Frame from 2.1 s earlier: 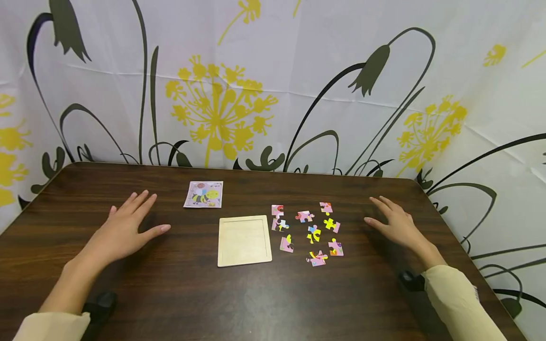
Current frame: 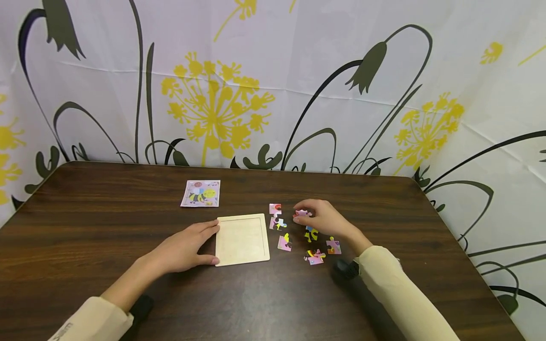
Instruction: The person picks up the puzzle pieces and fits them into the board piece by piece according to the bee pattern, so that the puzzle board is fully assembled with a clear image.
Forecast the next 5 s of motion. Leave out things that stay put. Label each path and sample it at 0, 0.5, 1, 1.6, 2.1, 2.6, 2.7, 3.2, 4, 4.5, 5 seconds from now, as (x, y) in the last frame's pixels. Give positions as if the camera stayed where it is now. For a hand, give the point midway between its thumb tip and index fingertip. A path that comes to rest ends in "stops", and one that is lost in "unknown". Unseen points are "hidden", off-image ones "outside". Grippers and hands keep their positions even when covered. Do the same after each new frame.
pink corner puzzle piece with half a red flower: (275, 208) (275, 208) (275, 208) (275, 208) (276, 208) (276, 208) (276, 207) (276, 208) (275, 205) (251, 208) (231, 225)
right hand: (283, 214) (272, 210) (269, 207) (268, 208) (268, 209) (269, 209) (269, 209) (270, 209) (269, 207) (247, 210) (228, 224)

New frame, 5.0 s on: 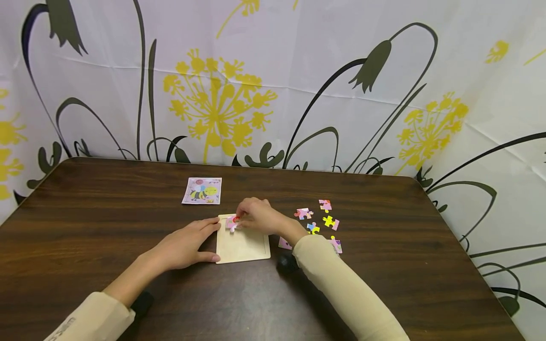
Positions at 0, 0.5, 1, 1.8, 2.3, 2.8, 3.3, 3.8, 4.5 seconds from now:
right hand: (229, 222) (225, 225) (222, 224) (223, 226) (247, 215) (290, 210) (296, 212) stops

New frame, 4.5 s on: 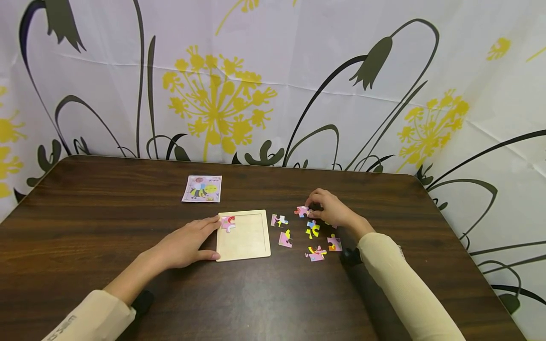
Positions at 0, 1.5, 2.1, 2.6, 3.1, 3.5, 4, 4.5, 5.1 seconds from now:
pink edge puzzle piece with red and blue patches: (303, 211) (303, 209) (303, 210) (294, 203) (270, 210) (251, 217) (243, 220) stops
right hand: (296, 210) (296, 211) (297, 211) (288, 206) (265, 212) (247, 217) (237, 220) stops

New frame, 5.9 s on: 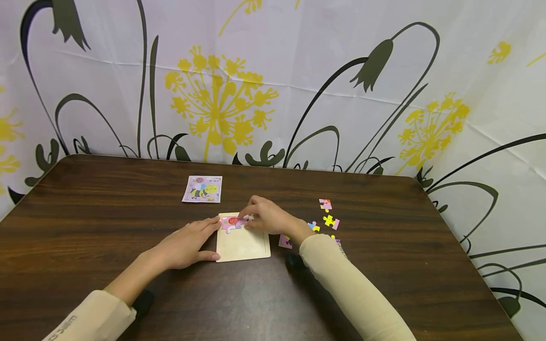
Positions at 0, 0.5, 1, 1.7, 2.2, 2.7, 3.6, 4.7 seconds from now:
right hand: (232, 223) (232, 222) (233, 221) (234, 221) (252, 211) (286, 202) (317, 205) (317, 205)

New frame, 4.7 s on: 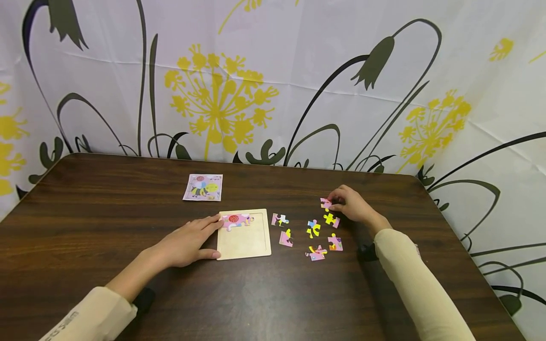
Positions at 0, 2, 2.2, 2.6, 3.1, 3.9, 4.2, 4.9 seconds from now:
pink corner puzzle piece with a yellow tab: (327, 203) (280, 207) (271, 212) (260, 218) stops
right hand: (318, 204) (272, 207) (264, 212) (252, 217) (248, 218) stops

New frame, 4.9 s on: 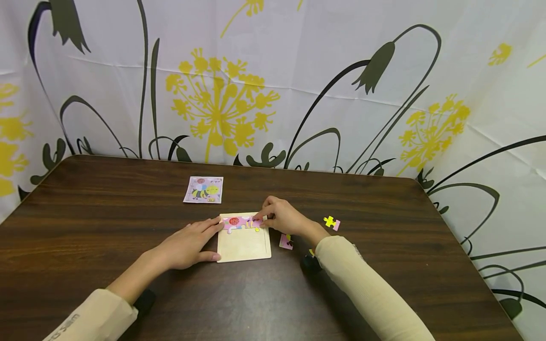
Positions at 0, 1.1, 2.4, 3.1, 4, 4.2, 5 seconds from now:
right hand: (247, 222) (247, 220) (266, 219) (270, 222) (274, 221) stops

